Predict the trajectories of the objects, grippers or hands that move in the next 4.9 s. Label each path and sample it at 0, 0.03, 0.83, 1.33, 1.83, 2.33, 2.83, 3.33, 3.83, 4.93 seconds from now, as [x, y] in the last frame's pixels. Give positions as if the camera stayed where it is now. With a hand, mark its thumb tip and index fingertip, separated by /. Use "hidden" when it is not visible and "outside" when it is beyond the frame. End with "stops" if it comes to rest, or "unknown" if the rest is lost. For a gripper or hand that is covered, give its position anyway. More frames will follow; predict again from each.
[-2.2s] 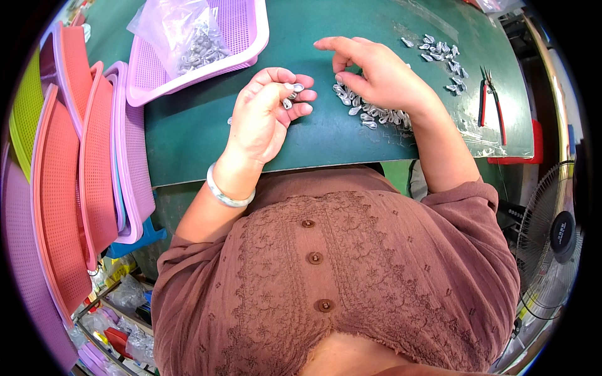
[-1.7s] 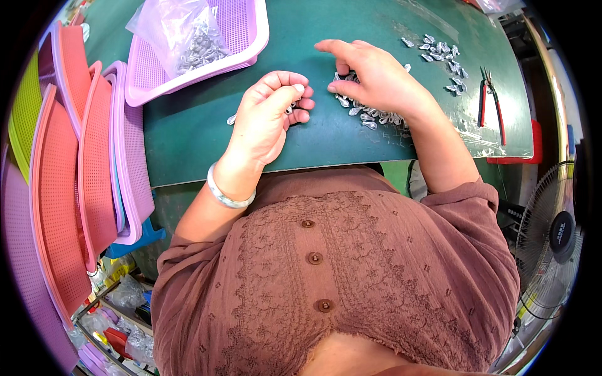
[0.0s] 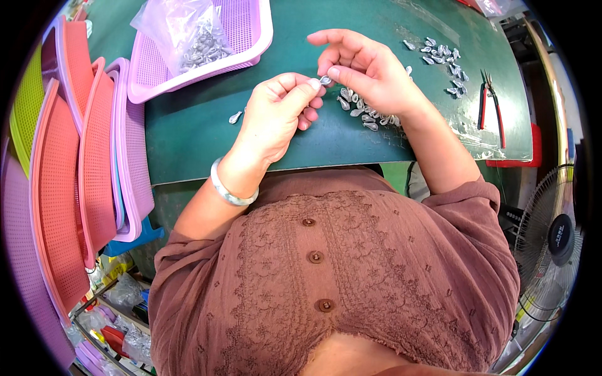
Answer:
handful of small silver metal zipper pulls: hidden hidden [287, 92] [290, 93] [299, 106] [298, 106] [295, 107] [293, 111] [299, 111] [299, 109]
small silver metal zipper pull: hidden hidden hidden hidden hidden [332, 93] [328, 97] [323, 85] [327, 84] [319, 81]
left hand: [316, 82]/[321, 90] [315, 82]/[320, 90] [314, 85]/[315, 83] [315, 88]/[317, 80] [303, 85]/[312, 81] [303, 86]/[311, 87] [302, 85]/[308, 85] [303, 90]/[310, 86] [312, 85]/[318, 88] [308, 81]/[315, 86]
right hand: [331, 72]/[311, 42] [332, 70]/[313, 42] [331, 85]/[310, 43] [331, 86]/[308, 45] [353, 84]/[326, 61] [343, 92]/[315, 74] [343, 88]/[315, 75] [335, 85]/[314, 57] [336, 84]/[311, 54] [334, 84]/[311, 44]

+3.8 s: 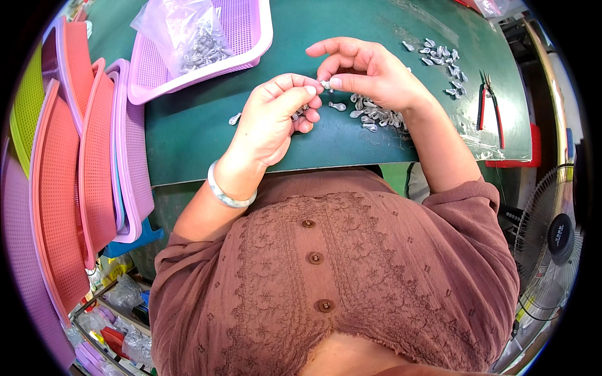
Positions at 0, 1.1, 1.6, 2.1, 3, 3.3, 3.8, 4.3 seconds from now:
small silver metal zipper pull: [326, 86] [318, 83] [319, 86] [319, 86] [308, 83] [304, 94] hidden hidden
left hand: [311, 87]/[318, 89] [308, 82]/[314, 88] [311, 83]/[316, 85] [311, 86]/[318, 89] [298, 78]/[300, 96] [292, 78]/[290, 92] [300, 82]/[307, 83] [307, 83]/[315, 84]
right hand: [336, 85]/[311, 56] [333, 85]/[310, 46] [332, 89]/[309, 50] [328, 87]/[311, 52] [341, 67]/[317, 41] [341, 82]/[315, 62] [331, 81]/[313, 55] [330, 83]/[310, 57]

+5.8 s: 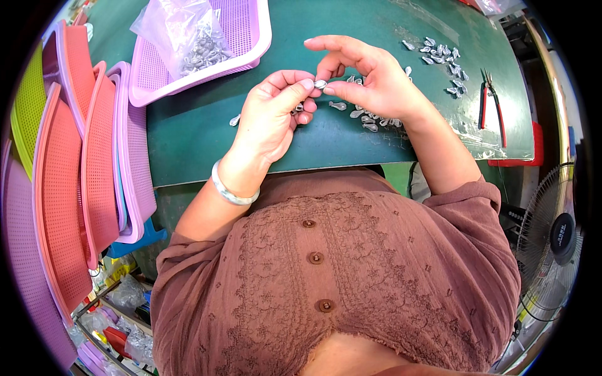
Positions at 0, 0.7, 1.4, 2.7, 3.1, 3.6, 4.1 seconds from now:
small silver metal zipper pull: [339, 105] [337, 105] [325, 85] [324, 82] [317, 89] [315, 94] hidden
left hand: [307, 81]/[312, 79] [286, 77]/[297, 77] [311, 86]/[320, 89] [314, 85]/[320, 92] [315, 87]/[320, 88] stops
right hand: [333, 89]/[308, 47] [342, 107]/[320, 79] [333, 87]/[311, 55] [332, 85]/[313, 46] [332, 91]/[307, 51] [334, 85]/[311, 52] [350, 81]/[335, 53]

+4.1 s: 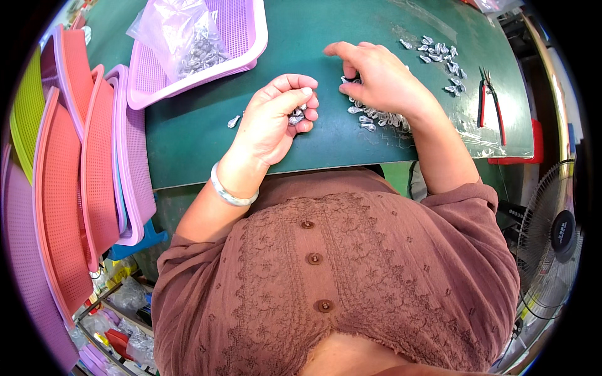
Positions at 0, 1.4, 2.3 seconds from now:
right hand: [348, 81]/[332, 53] [334, 82]/[310, 47] [326, 90]/[306, 53]

